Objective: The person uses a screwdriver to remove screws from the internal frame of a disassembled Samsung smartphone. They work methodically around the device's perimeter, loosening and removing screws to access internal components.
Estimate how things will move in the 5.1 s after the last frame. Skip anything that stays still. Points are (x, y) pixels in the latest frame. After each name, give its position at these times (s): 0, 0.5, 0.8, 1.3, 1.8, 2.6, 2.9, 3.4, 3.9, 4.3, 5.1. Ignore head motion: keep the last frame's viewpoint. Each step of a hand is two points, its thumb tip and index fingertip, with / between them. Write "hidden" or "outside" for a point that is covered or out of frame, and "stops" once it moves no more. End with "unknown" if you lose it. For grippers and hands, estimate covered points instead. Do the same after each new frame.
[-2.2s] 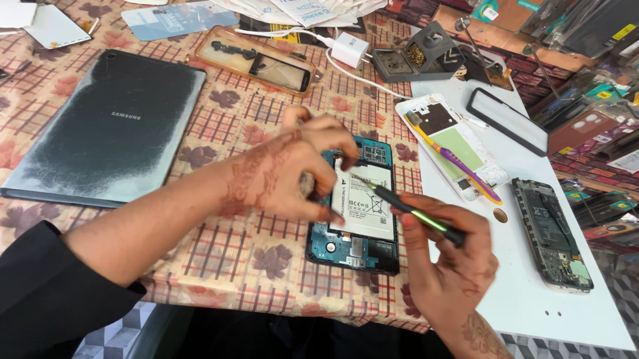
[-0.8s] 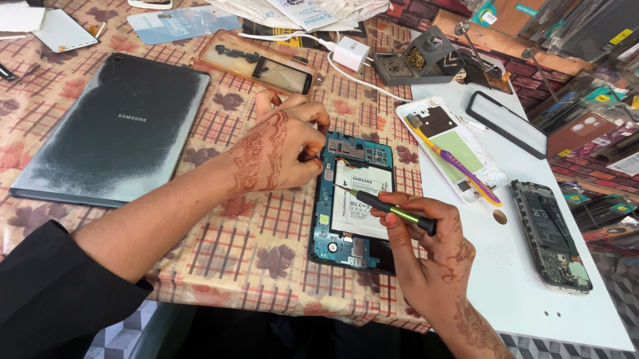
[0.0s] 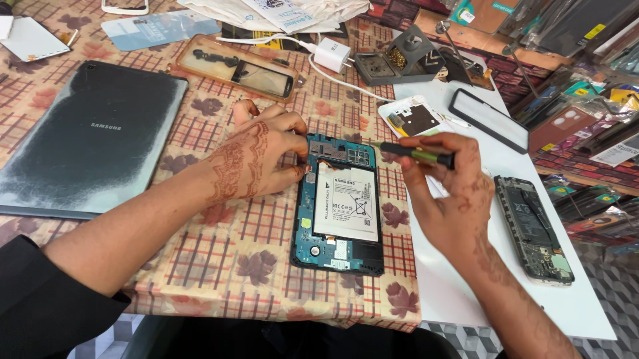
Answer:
green and black screwdriver: (409, 153) (415, 133) (414, 137) (412, 134) (413, 137) (412, 138) (408, 135) (361, 99) (394, 109) (385, 109) (391, 110)
left hand: (302, 175)/(300, 163) (295, 159)/(291, 142) (296, 138)/(308, 101) (322, 113)/(322, 103) (321, 144)/(349, 136) (335, 169)/(348, 145) (332, 165)/(347, 148) (331, 173)/(349, 149) (347, 168)/(354, 150) (316, 143)/(347, 137) (278, 128)/(282, 111)
right hand: (407, 158)/(429, 140) (407, 135)/(431, 118) (405, 140)/(430, 122) (407, 138)/(433, 118) (414, 138)/(435, 121) (412, 140)/(433, 122) (403, 134)/(430, 121) (358, 104)/(360, 59) (390, 119)/(420, 73) (378, 123)/(416, 83) (385, 116)/(422, 85)

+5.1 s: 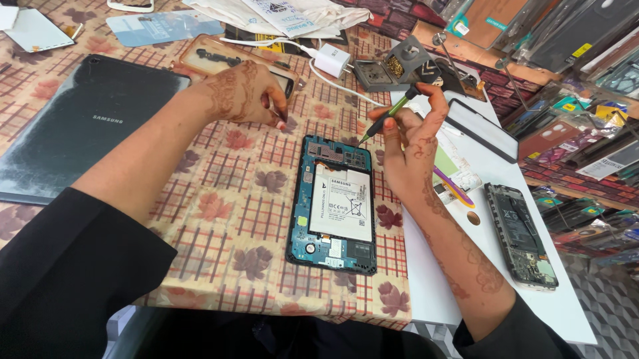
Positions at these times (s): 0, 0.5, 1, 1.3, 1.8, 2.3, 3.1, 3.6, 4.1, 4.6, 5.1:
left hand: (278, 129)/(282, 113) (329, 176)/(342, 131) (340, 167)/(346, 150) (339, 164)/(346, 149) stops

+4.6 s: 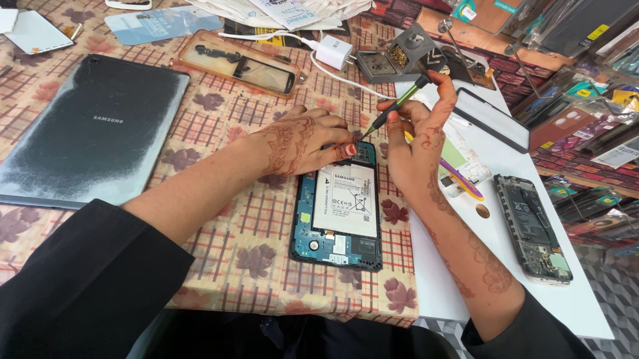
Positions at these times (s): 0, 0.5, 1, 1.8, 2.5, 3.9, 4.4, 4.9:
green and black screwdriver: (394, 106) (399, 105) (418, 113) (407, 110) (382, 115) (382, 114) (383, 115) (368, 118)
opened Samsung phone with white battery: (337, 202) (340, 201) (342, 200) (352, 193) stops
left hand: (342, 154)/(349, 141) (345, 155)/(348, 142) (346, 185)/(352, 141) (344, 172)/(332, 128) (296, 143)/(290, 128) (274, 141)/(277, 136) (255, 127)/(269, 121) (240, 119)/(256, 110)
right hand: (391, 111)/(432, 74) (390, 107)/(437, 75) (409, 109)/(447, 74) (392, 112)/(441, 91) (370, 123)/(416, 105) (370, 122)/(415, 100) (374, 120)/(420, 107) (367, 126)/(402, 110)

